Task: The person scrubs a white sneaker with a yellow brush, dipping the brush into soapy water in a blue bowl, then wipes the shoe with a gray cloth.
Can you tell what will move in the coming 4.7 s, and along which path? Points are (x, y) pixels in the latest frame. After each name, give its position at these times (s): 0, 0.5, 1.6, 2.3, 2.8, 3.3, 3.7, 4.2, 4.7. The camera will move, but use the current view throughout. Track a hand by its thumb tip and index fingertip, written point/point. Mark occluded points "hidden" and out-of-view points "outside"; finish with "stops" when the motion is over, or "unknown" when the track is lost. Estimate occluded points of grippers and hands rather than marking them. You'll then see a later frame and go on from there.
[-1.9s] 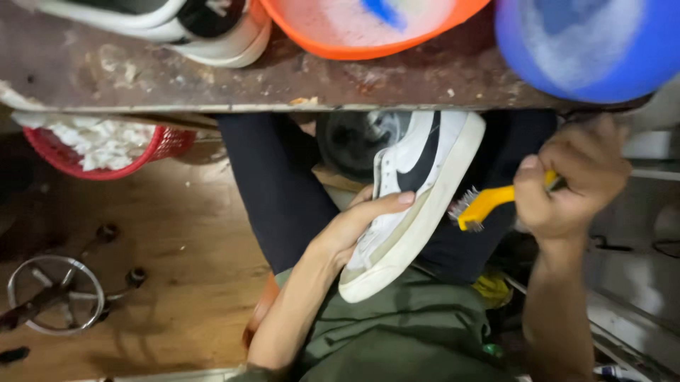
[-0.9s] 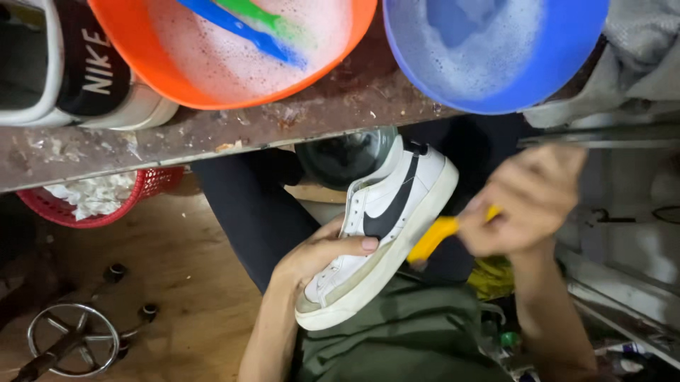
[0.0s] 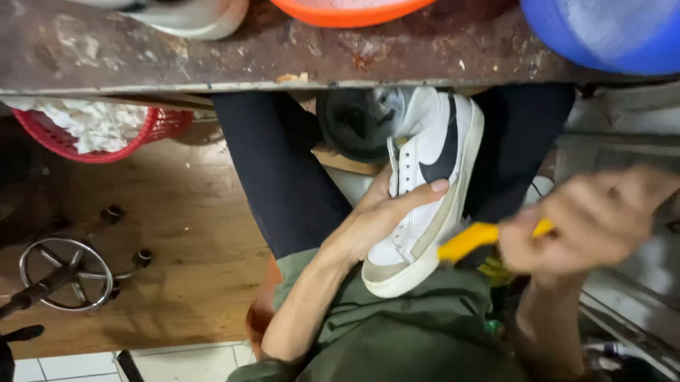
white sneaker with black swoosh: (427, 186) (432, 202) (423, 190) (413, 180) (417, 178) (408, 173) (406, 175) (403, 175) (409, 184)
yellow scrub brush: (494, 233) (512, 221) (493, 241) (456, 268) (469, 270) (453, 273) (485, 232) (479, 232) (479, 232)
left hand: (444, 192)/(438, 169) (439, 223)/(441, 194) (419, 209)/(423, 187) (421, 201)/(414, 169) (431, 192)/(419, 167) (425, 187)/(404, 159) (422, 190)/(404, 160) (423, 197)/(407, 162) (411, 212)/(410, 184)
right hand: (528, 236)/(557, 267) (544, 216)/(547, 237) (533, 212)/(545, 238) (503, 243)/(532, 270) (524, 246)/(555, 274) (506, 242)/(536, 267) (508, 229)/(536, 237) (515, 215)/(530, 242) (515, 208)/(531, 227)

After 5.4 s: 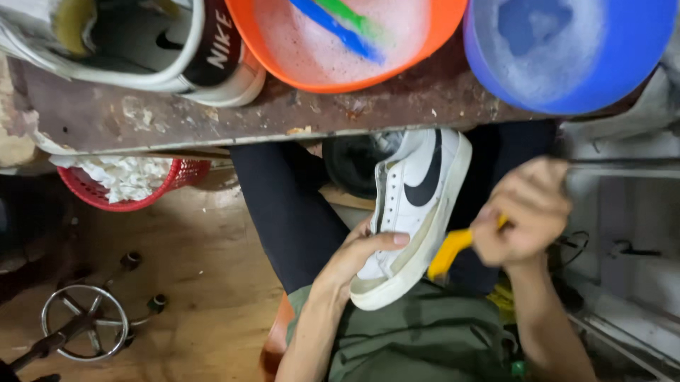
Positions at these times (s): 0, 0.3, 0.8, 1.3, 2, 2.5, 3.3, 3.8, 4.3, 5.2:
white sneaker with black swoosh: (412, 215) (414, 224) (410, 217) (399, 196) (405, 187) (403, 181) (401, 185) (402, 192) (398, 196) (410, 203)
yellow scrub brush: (469, 237) (492, 211) (453, 262) (439, 265) (487, 242) (510, 223) (502, 257) (494, 263) (521, 248) (496, 266)
left hand: (406, 250)/(412, 230) (399, 256)/(409, 238) (405, 237)/(408, 222) (411, 202)/(404, 183) (429, 202)/(403, 177) (439, 206)/(421, 178) (442, 213)/(429, 190) (447, 217)/(432, 191) (448, 227)/(432, 199) (443, 240)/(436, 208)
right hand: (488, 220)/(497, 235) (508, 196)/(522, 221) (478, 242)/(493, 260) (468, 235)/(483, 251) (527, 217)/(552, 246) (540, 208)/(566, 238) (530, 235)/(547, 253) (541, 246)/(544, 262) (549, 246)/(577, 273) (521, 228)/(529, 243)

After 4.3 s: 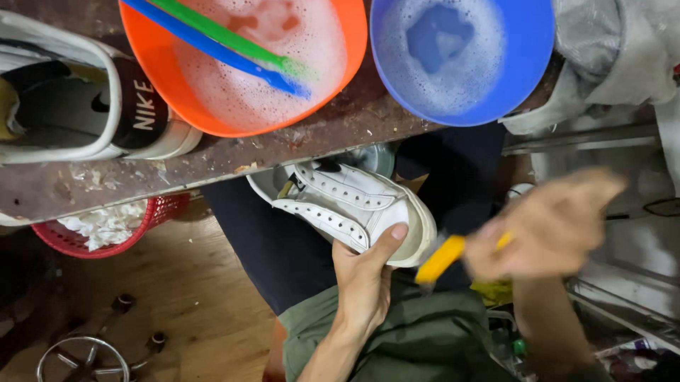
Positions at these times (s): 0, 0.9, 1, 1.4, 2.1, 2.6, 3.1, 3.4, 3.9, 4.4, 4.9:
white sneaker with black swoosh: (353, 209) (365, 214) (359, 213) (338, 213) (330, 220) (343, 224) (352, 221) (357, 216) (354, 217) (367, 220) (370, 220)
yellow scrub brush: (463, 246) (440, 267) (454, 237) (442, 261) (435, 260) (456, 251) (469, 260) (484, 242) (476, 247) (470, 257) (469, 249)
left hand: (401, 233)/(386, 207) (398, 247)/(392, 214) (398, 243)/(389, 209) (393, 237)/(373, 212) (392, 229)/(375, 209) (398, 230)/(382, 209) (409, 238)/(393, 213) (412, 242)/(400, 216) (408, 244)/(396, 217) (400, 249)/(392, 220) (397, 254)/(395, 221)
right hand: (486, 241)/(514, 263) (455, 229)/(468, 241) (474, 218)/(485, 232) (466, 250)/(488, 262) (461, 247)/(489, 257) (483, 254)/(512, 263) (495, 251)/(514, 259) (507, 230)/(527, 251) (499, 234)/(527, 252) (497, 239)/(521, 256) (484, 227)/(500, 239)

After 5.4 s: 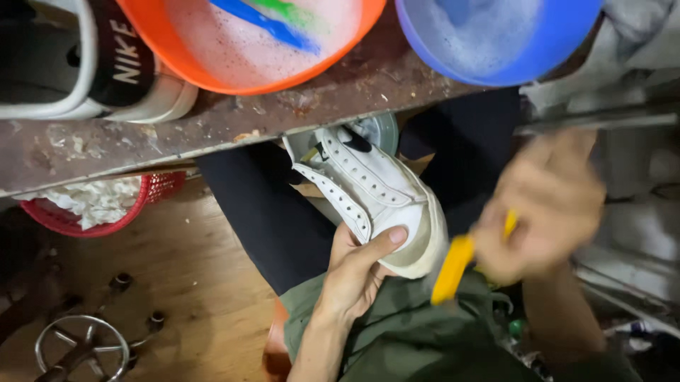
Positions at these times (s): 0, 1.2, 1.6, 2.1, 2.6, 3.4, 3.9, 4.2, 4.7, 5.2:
white sneaker with black swoosh: (375, 198) (339, 198) (340, 199) (340, 197) (355, 197) (363, 200) (359, 194) (368, 201) (369, 203) (336, 194)
yellow scrub brush: (470, 244) (454, 261) (484, 234) (472, 235) (455, 261) (460, 242) (465, 224) (479, 235) (454, 251) (439, 254)
left hand: (405, 235)/(406, 207) (407, 226)/(391, 203) (407, 228)/(392, 204) (405, 230)/(384, 198) (405, 234)/(391, 204) (404, 238)/(394, 208) (401, 237)/(390, 203) (393, 242)/(391, 207) (390, 244)/(391, 212) (388, 224)/(371, 191)
right hand: (488, 210)/(515, 223) (494, 228)/(516, 245) (513, 220)/(528, 235) (496, 208)/(519, 221) (483, 217)/(504, 232) (474, 213)/(487, 224) (480, 213)/(496, 226) (493, 201)/(501, 212) (479, 208)/(496, 224) (477, 224)/(504, 242)

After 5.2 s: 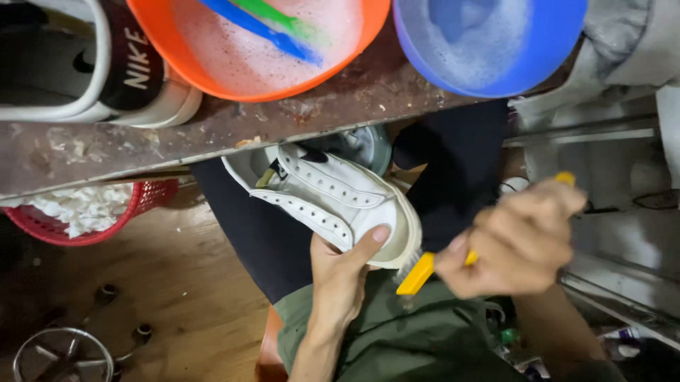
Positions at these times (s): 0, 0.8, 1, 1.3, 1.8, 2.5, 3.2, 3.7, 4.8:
white sneaker with black swoosh: (333, 203) (305, 215) (310, 218) (312, 210) (320, 209) (327, 206) (323, 209) (325, 207) (340, 208)
yellow scrub brush: (433, 261) (418, 260) (433, 255) (426, 258) (445, 238) (465, 228) (450, 236) (457, 225) (458, 258)
left hand: (383, 232)/(367, 200) (387, 232)/(362, 221) (387, 238)/(359, 218) (386, 233)/(363, 210) (393, 236)/(373, 214) (407, 229)/(378, 204) (400, 232)/(372, 207) (399, 237)/(377, 214) (403, 250)/(383, 216)
right hand: (470, 231)/(496, 249) (448, 234)/(472, 249) (465, 235)/(498, 248) (454, 224)/(476, 234) (461, 224)/(490, 242) (481, 217)/(502, 233) (468, 217)/(488, 234) (475, 214)/(497, 229) (473, 217)/(484, 226)

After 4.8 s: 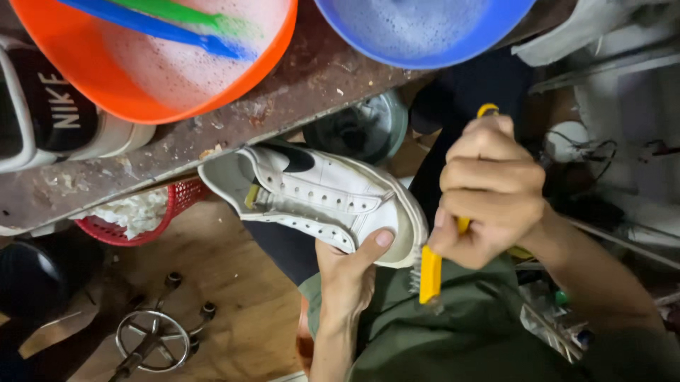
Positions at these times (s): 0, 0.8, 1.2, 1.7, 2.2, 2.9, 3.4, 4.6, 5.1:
white sneaker with black swoosh: (322, 202) (330, 205) (336, 211) (343, 217) (345, 205) (306, 224) (293, 227) (334, 217) (309, 217)
yellow scrub brush: (436, 249) (444, 201) (445, 250) (442, 222) (443, 239) (422, 256) (430, 238) (434, 246) (424, 256)
left hand: (390, 239)/(370, 204) (394, 254)/(377, 207) (391, 262)/(377, 212) (391, 274)/(375, 213) (389, 251)/(378, 202) (377, 235)/(360, 208) (366, 234)/(351, 210) (362, 229)/(364, 195) (362, 240)/(346, 204)
right hand: (446, 203)/(467, 210) (458, 188)/(471, 199) (445, 194)/(466, 204) (444, 187)/(465, 197) (465, 209)/(491, 223) (449, 243)/(472, 255) (451, 241)/(483, 254) (469, 238)/(491, 210) (447, 243)/(471, 243)

